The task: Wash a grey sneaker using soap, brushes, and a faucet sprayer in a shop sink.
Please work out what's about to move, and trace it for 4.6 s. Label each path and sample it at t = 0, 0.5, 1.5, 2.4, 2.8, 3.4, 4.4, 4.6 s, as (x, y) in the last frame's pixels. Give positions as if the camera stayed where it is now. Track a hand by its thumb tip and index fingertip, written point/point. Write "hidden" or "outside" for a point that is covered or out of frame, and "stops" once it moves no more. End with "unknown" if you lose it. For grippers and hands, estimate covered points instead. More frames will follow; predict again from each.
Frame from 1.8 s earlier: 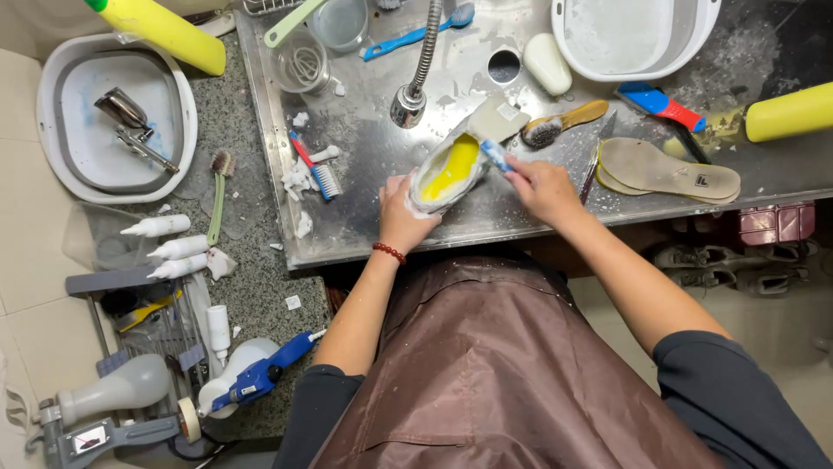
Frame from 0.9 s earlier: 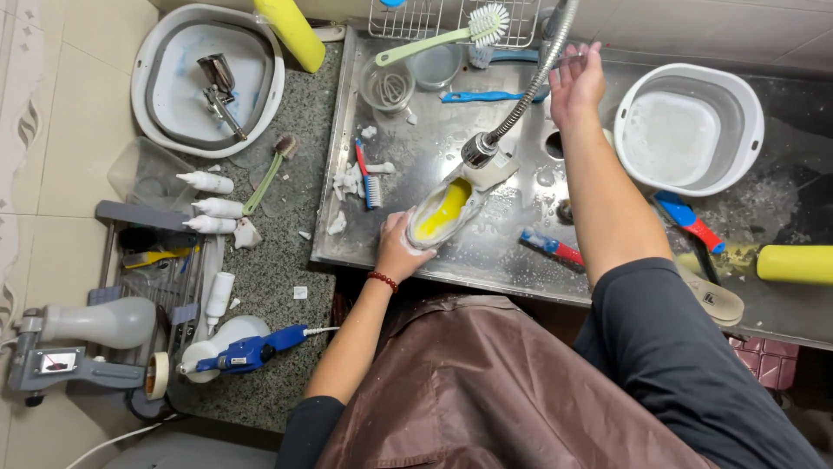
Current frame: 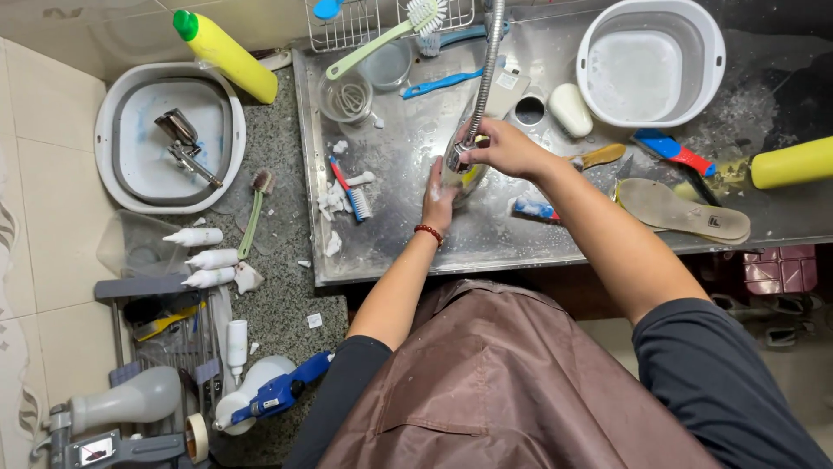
grey sneaker: (469, 163) (468, 159) (447, 167) (427, 167) (413, 176) (492, 199) (443, 194) (445, 195)
chrome faucet sprayer with flexible hose: (461, 155) (468, 156) (475, 157) (475, 157) (475, 157) (475, 157) (479, 154) (469, 156)
left hand: (455, 188)/(440, 156) (443, 173)/(446, 159) (444, 165)/(446, 158) (432, 155)/(413, 174) (443, 171)/(426, 173) (436, 163)/(432, 157) (403, 178)/(378, 175) (404, 179)/(380, 178)
right hand: (462, 159)/(458, 141) (469, 159)/(463, 145) (476, 197)/(461, 185) (477, 182)/(473, 179) (487, 155)/(466, 161) (539, 185)/(531, 192) (472, 146)/(473, 133) (464, 146)/(464, 133)

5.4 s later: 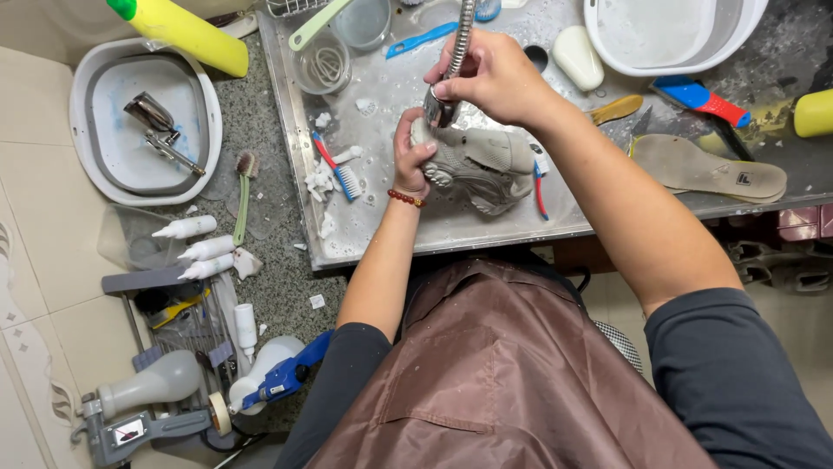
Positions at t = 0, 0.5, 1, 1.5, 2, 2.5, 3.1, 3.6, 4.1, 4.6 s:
grey sneaker: (476, 165) (471, 163) (479, 161) (480, 167) (489, 151) (467, 136) (466, 129) stops
chrome faucet sprayer with flexible hose: (441, 107) (475, 83) (472, 82) stops
left hand: (428, 148)/(425, 110) (416, 137)/(436, 94) (440, 101)/(456, 95) (447, 90)/(456, 90) (471, 103)/(438, 75) (461, 118)/(433, 136) (464, 116)/(451, 104) (457, 100)/(451, 94) (455, 102)/(451, 97) (457, 110)/(451, 106)
right hand: (441, 90)/(446, 70) (472, 63)/(472, 46) (465, 63)/(465, 48) (505, 138)/(489, 150) (515, 120)/(494, 134) (494, 105)/(477, 116) (477, 114)/(490, 111) (473, 106)/(474, 113) (464, 109)/(461, 97) (478, 104)/(470, 110)

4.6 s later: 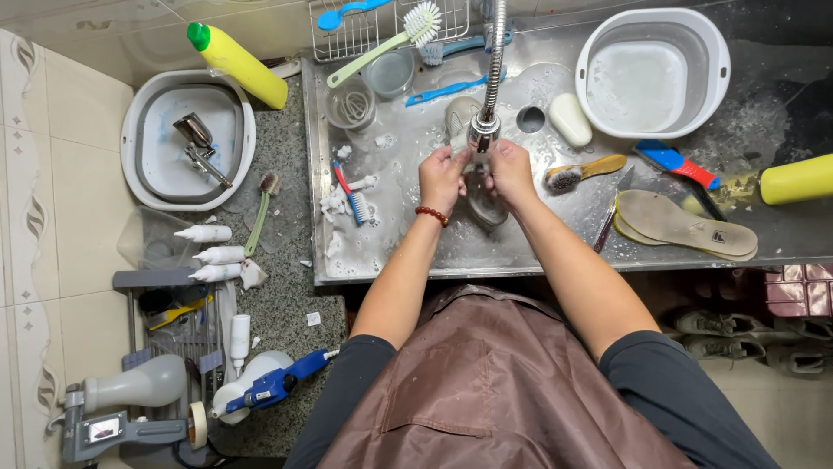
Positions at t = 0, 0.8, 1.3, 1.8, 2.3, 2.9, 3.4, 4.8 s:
grey sneaker: (476, 167) (485, 174) (482, 178) (498, 209) (495, 208) (488, 206) (494, 207) (498, 218)
left hand: (467, 152)/(462, 149) (474, 161)/(475, 155) (475, 179)/(466, 156) (475, 162)/(478, 150) (469, 155)/(476, 150) (471, 158)/(470, 153) (469, 146)/(480, 139) (470, 147)/(481, 151)
right hand: (486, 149)/(479, 154) (493, 154)/(487, 162) (502, 142)/(490, 140) (491, 150)/(491, 156) (481, 155)/(478, 146) (486, 150)/(479, 142) (500, 135)/(486, 135) (471, 155)/(474, 121)

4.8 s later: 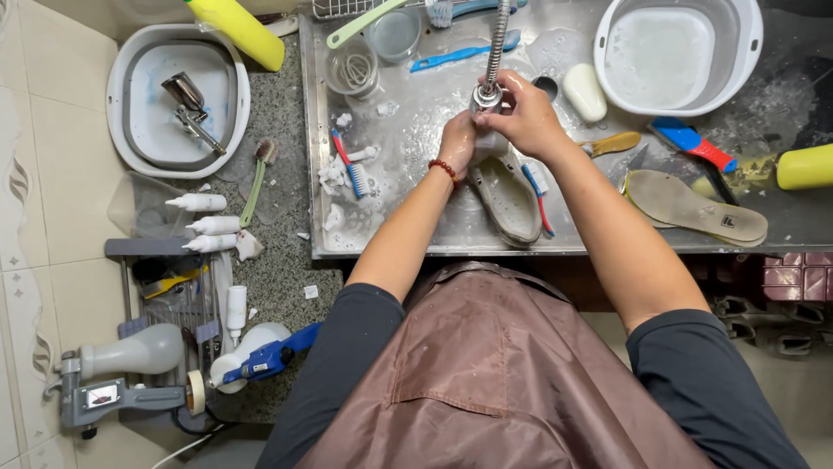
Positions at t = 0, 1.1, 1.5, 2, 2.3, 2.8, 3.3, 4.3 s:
grey sneaker: (502, 189) (502, 190) (499, 183) (500, 185) (500, 187) (499, 186) (502, 185) (480, 156)
left hand: (477, 113)/(488, 118) (482, 130)/(487, 132) (477, 136)/(473, 118) (469, 137)/(473, 134) (474, 145)/(471, 142) (470, 134)/(467, 125) (481, 124)/(467, 133) (444, 144)/(415, 122)
right hand: (479, 120)/(483, 83) (488, 109)/(478, 114) (488, 139)/(488, 114) (478, 163)/(482, 148) (482, 140)/(485, 152) (486, 129)/(478, 134) (492, 105)/(484, 114) (497, 143)/(499, 134)

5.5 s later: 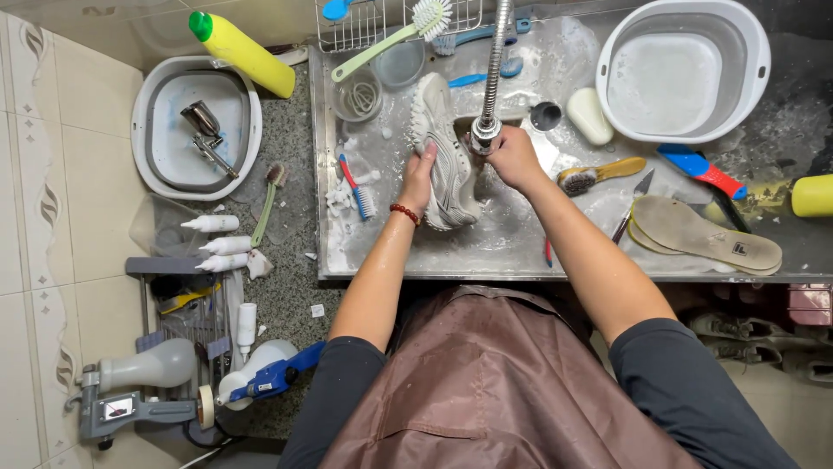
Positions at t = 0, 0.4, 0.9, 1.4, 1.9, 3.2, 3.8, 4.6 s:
grey sneaker: (445, 154) (459, 174) (466, 179) (459, 164) (451, 181) (448, 184) (454, 173) (454, 186)
chrome faucet sprayer with flexible hose: (484, 135) (484, 135) (469, 130) (473, 137) stops
left hand: (430, 144)/(437, 134) (433, 155)/(463, 156) (439, 158)/(470, 156) (433, 152)/(465, 152) (422, 166)/(435, 165) (413, 159)/(446, 153) (413, 161)/(428, 147) (429, 163)/(436, 161)
right hand: (486, 153)/(489, 152) (486, 150)/(490, 147) (460, 152)/(463, 113) (477, 186)/(464, 167) (436, 175)/(424, 161) (430, 185)/(426, 166) (441, 179)/(434, 171) (462, 163)/(456, 164)

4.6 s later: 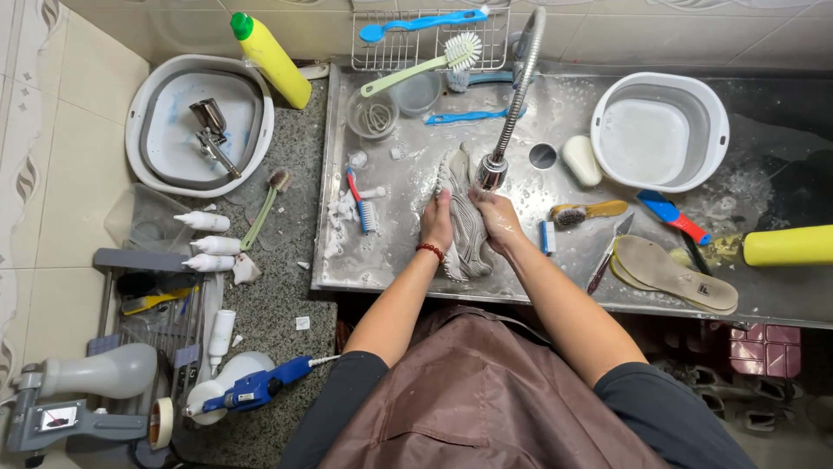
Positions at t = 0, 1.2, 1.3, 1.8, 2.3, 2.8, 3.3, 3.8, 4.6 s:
grey sneaker: (462, 215) (465, 217) (463, 218) (460, 219) (463, 219) (454, 221) (437, 218) (462, 231) (476, 234)
chrome faucet sprayer with flexible hose: (491, 172) (481, 168) (475, 160) (478, 139) (490, 163) stops
left hand: (443, 190)/(445, 190) (441, 194)/(455, 191) (441, 195)/(455, 189) (433, 199)/(454, 194) (436, 196)/(457, 193) (444, 197)/(440, 180) (423, 196)/(428, 182) (432, 198)/(452, 200) (450, 198)/(469, 202)
right hand: (473, 194)/(465, 195) (485, 185)/(491, 147) (475, 181)/(481, 145) (481, 161)/(489, 121) (516, 159)/(526, 121) (535, 109)/(525, 68) (534, 133)/(541, 95) (477, 261)/(480, 235) (471, 276)/(488, 236)

